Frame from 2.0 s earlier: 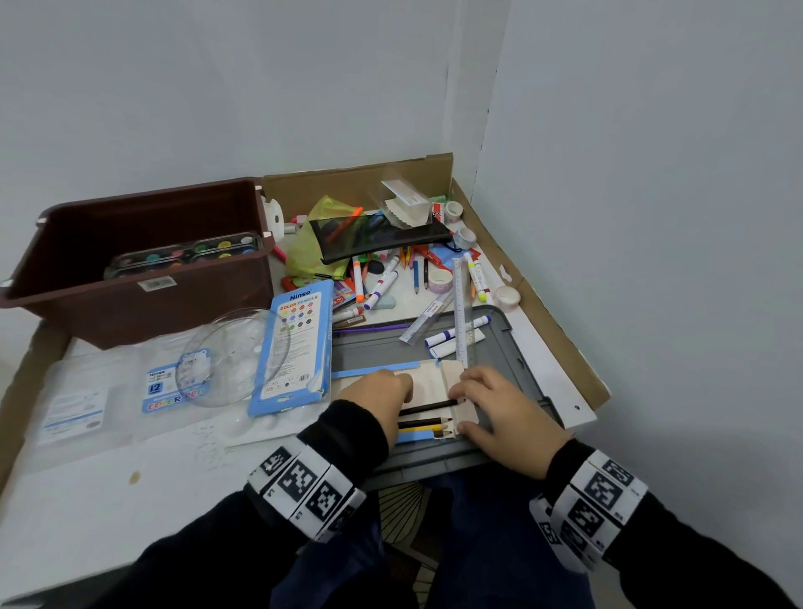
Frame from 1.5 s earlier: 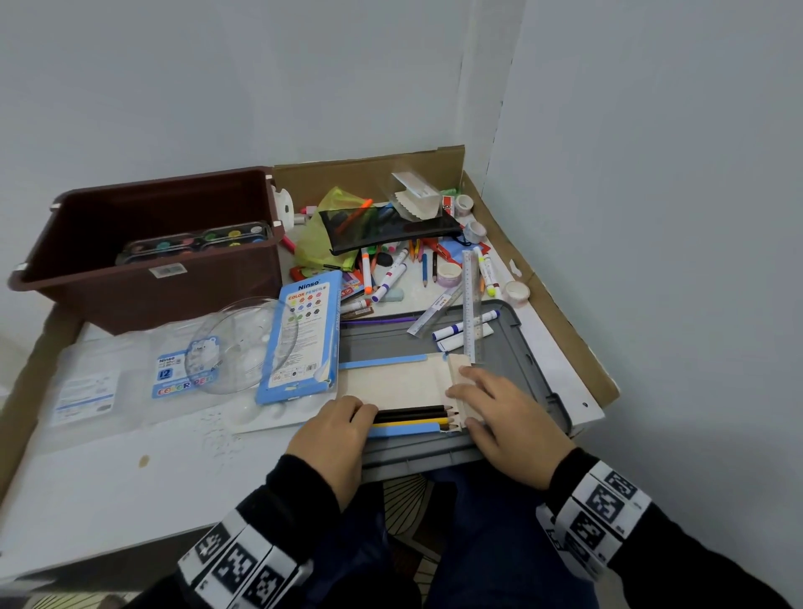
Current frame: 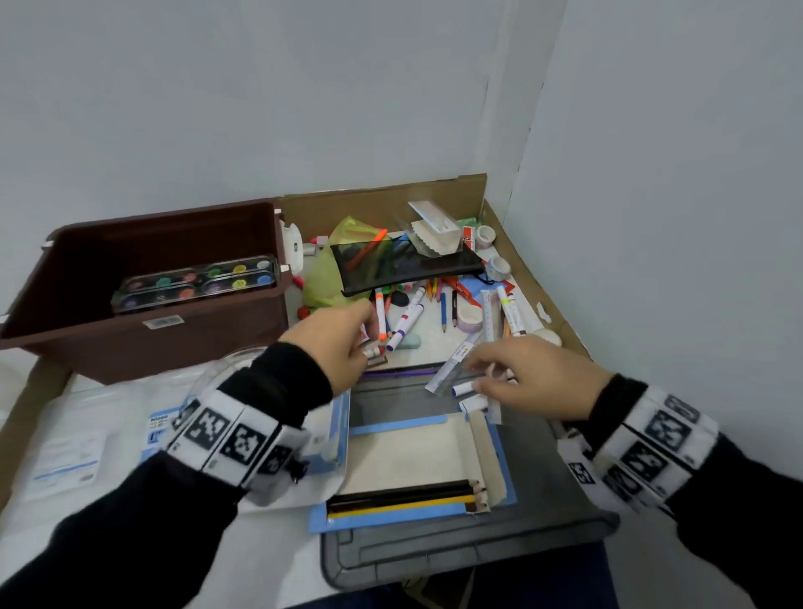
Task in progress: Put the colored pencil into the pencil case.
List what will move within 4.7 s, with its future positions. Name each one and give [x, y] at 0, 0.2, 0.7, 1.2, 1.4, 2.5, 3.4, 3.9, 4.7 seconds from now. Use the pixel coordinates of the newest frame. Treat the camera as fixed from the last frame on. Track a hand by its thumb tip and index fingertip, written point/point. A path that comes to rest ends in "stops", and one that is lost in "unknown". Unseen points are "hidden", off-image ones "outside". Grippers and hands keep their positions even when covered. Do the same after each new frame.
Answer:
dark blue colored pencil: [443, 308] hidden hidden hidden hidden [467, 313] [416, 462] [403, 477] [410, 482]
salmon colored pencil: hidden hidden hidden hidden hidden hidden [356, 304] [348, 388] [463, 397]
white marker with orange cap: [380, 316] [380, 316] [395, 298] [393, 296] [403, 283] [430, 312] stops
left hand: [353, 343]/[371, 334] [358, 327]/[354, 312] [353, 334]/[354, 321] [363, 320]/[368, 319] [357, 319]/[356, 321] [379, 307]/[374, 308] [283, 245]/[294, 249] [298, 309]/[306, 316] [454, 398]/[476, 379]
right hand: [471, 378]/[460, 370] [416, 322]/[414, 324] [403, 311]/[414, 312] [408, 311]/[417, 308] [421, 300]/[434, 299] [511, 296]/[507, 303] [482, 431]/[468, 433] [462, 451]/[435, 448] [494, 456]/[470, 423]

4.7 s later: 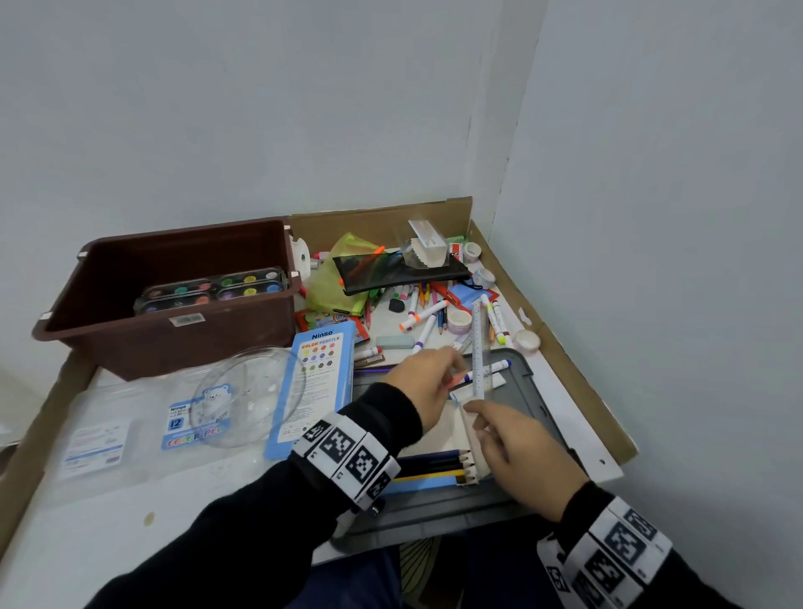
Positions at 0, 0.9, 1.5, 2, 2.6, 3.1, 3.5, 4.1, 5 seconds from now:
salmon colored pencil: [452, 380] [409, 453] stops
black mesh pouch: [400, 270] [400, 270] [400, 270] [400, 270] [400, 270] [397, 267] [392, 264] [384, 259] [403, 282]
white and clear plastic box: [427, 244] [427, 244] [427, 244] [427, 244] [427, 244] [427, 244] [427, 241] [431, 235] [446, 242]
left hand: [443, 379]/[462, 364] [370, 459]/[370, 445] [365, 318]/[373, 310] [365, 337]/[357, 331] [363, 343]/[365, 323] [363, 317]/[358, 320] [363, 319]/[357, 324] [365, 289]/[350, 293] [314, 318]/[317, 309]
right hand: [479, 429]/[458, 403] [471, 452]/[449, 437] [443, 342]/[434, 322] [439, 320]/[420, 314] [393, 308]/[366, 307] [392, 297]/[397, 300] [387, 296]/[387, 298] [395, 283]/[406, 283] [487, 354]/[486, 361]

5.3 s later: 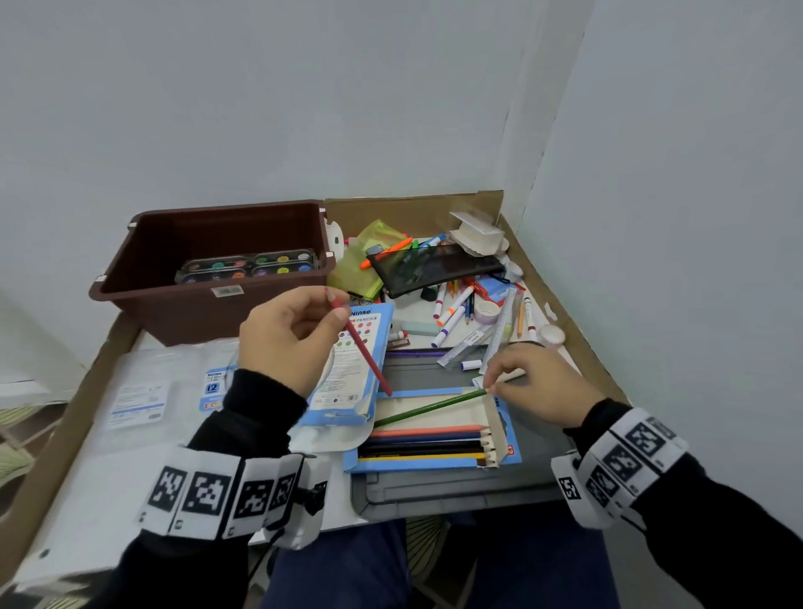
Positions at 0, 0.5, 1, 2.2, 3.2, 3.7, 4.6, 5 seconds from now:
green colored pencil: [430, 407] [421, 423] [429, 427] stops
crimson pink colored pencil: [365, 352] [370, 354] [421, 377] [449, 420] [427, 423] stops
black mesh pouch: [434, 267] [434, 267] [434, 267] [434, 267] [433, 259] [435, 262] [474, 294] [474, 294]
yellow-green mesh pouch: [365, 259] [365, 259] [365, 259] [365, 259] [365, 259] [365, 259] [369, 250] [376, 238]
orange highlighter: [386, 252] [386, 252] [386, 252] [386, 252] [386, 252] [386, 252] [386, 252] [392, 233]
clear plastic ruler: [498, 331] [498, 331] [498, 331] [498, 331] [499, 322] [447, 319] [439, 331] [439, 331]
blue color pencil box: [350, 364] [350, 364] [350, 364] [350, 364] [350, 364] [350, 364] [351, 384] [349, 381]
left hand: [342, 309]/[350, 300] [356, 320]/[365, 311] [437, 327]/[448, 321] [452, 461]/[430, 402] [411, 293]/[396, 284] [411, 278]/[404, 285] [391, 294]/[391, 295] [372, 273]/[368, 271]
right hand: [491, 385]/[486, 388] [455, 421]/[430, 397] [485, 425]/[463, 395] [484, 449]/[474, 403] [477, 338]/[479, 320] [464, 306]/[456, 299] [446, 268]/[446, 275] [453, 269]/[457, 275]

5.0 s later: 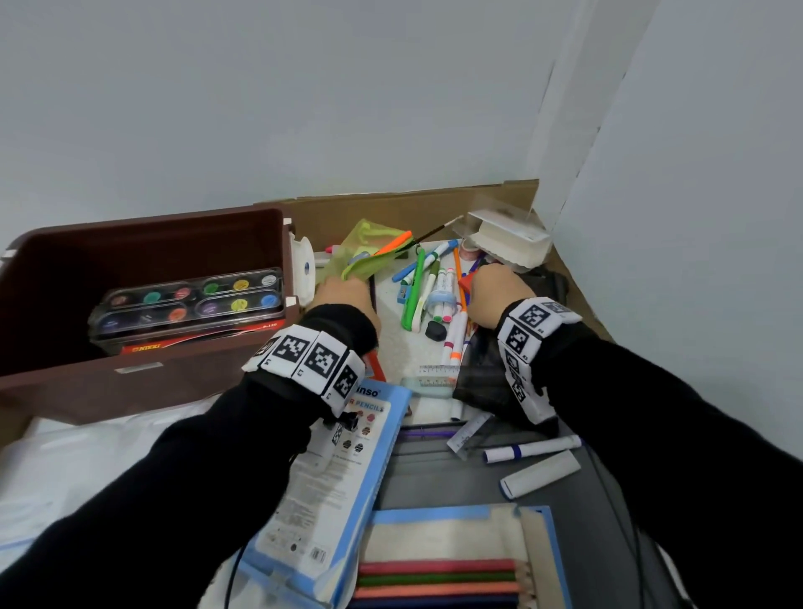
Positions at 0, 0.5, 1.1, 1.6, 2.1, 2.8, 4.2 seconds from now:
orange colored pencil: [460, 279] [460, 279] [460, 279] [458, 279] [480, 282] [512, 344] [425, 581]
orange highlighter: [389, 246] [390, 267] stops
left hand: [360, 309]/[356, 303] [375, 320]/[369, 322] [379, 326]/[374, 326] [375, 327]/[362, 323] [385, 333]/[373, 335] [388, 307]/[375, 313] [373, 435]/[402, 428]
right hand: [472, 296]/[477, 304] [460, 297]/[472, 292] [459, 281]/[473, 293] [453, 281]/[454, 283] [464, 261]/[478, 288] [532, 353]/[541, 381] [483, 556]/[456, 539]

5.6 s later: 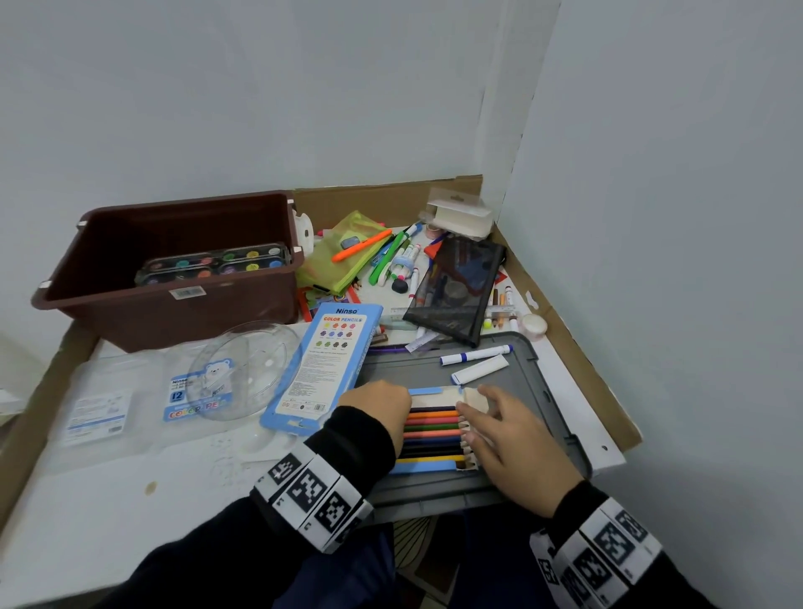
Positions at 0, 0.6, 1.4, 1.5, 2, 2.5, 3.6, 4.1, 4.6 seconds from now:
dark purple colored pencil: [424, 409] [408, 409] stops
dark green colored pencil: hidden hidden hidden hidden [340, 252] [338, 253] [361, 212] [412, 212] [434, 207]
black mesh pouch: [455, 288] [455, 288] [452, 265] [453, 255] [458, 299] stops
yellow-green mesh pouch: [343, 252] [343, 252] [360, 248] [371, 248] [378, 271] [389, 271] stops
orange highlighter: [361, 245] [361, 245] [375, 244] [381, 245] hidden hidden [393, 253] stops
blue color pencil box: [322, 367] [322, 367] [323, 382] [328, 383] [318, 369] [318, 352] [339, 345] stops
left hand: [393, 422]/[398, 412] [383, 301]/[388, 288] [375, 278]/[379, 281] [388, 280]/[399, 279] [360, 288]/[396, 293] [318, 292]/[345, 288] [353, 284]/[345, 282] [356, 295]/[352, 285] [357, 241]/[348, 247]
right hand: [464, 428]/[452, 394] [459, 365]/[446, 356] [413, 280]/[415, 260] [418, 245]/[426, 246] [366, 254]/[359, 255] [351, 262]/[361, 263] [373, 218]/[382, 233] [419, 232]/[415, 235] [451, 230]/[447, 240]

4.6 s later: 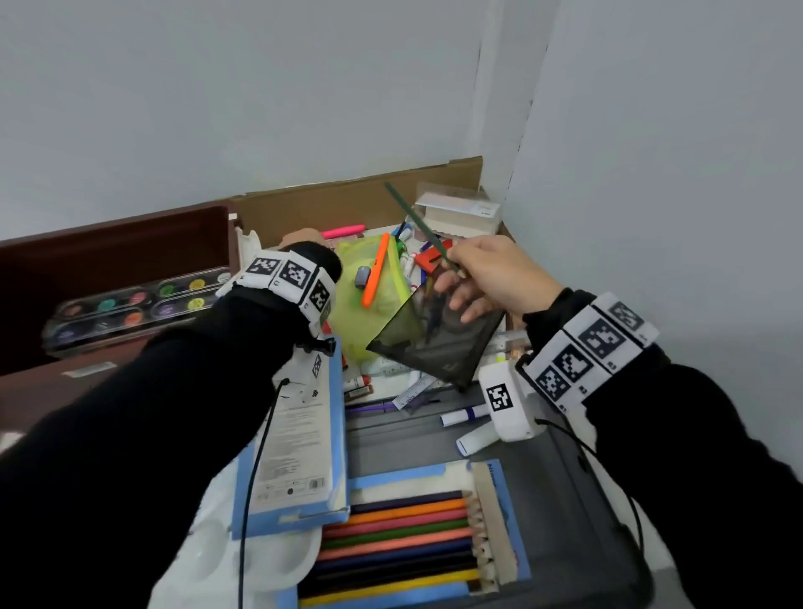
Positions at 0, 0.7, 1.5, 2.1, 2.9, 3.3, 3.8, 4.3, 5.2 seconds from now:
dark green colored pencil: [420, 225] [440, 434] [411, 497] [403, 494] [425, 485] stops
red-brown colored pencil: hidden [268, 300] [323, 436] [325, 444] [439, 447] [505, 414] [485, 454] [446, 486] [453, 485]
blue-edged cardboard pencil tray: [409, 534] [409, 534] [409, 534] [402, 550] [424, 579] [424, 579] [424, 579] [424, 579] outside
left hand: [325, 263]/[315, 270] [259, 289]/[254, 288] [304, 423]/[319, 423] [311, 433]/[322, 434] [442, 433]/[466, 433] [505, 426]/[519, 417] [452, 462]/[469, 445] [398, 514]/[418, 467] outside/[352, 598]
right hand: [446, 250]/[442, 266] [522, 403]/[512, 413] [483, 492]/[464, 499] [463, 513]/[434, 459] [503, 515]/[456, 476] [498, 519]/[472, 467] [499, 522]/[536, 432] [485, 528]/[496, 445] [546, 552]/[542, 469]

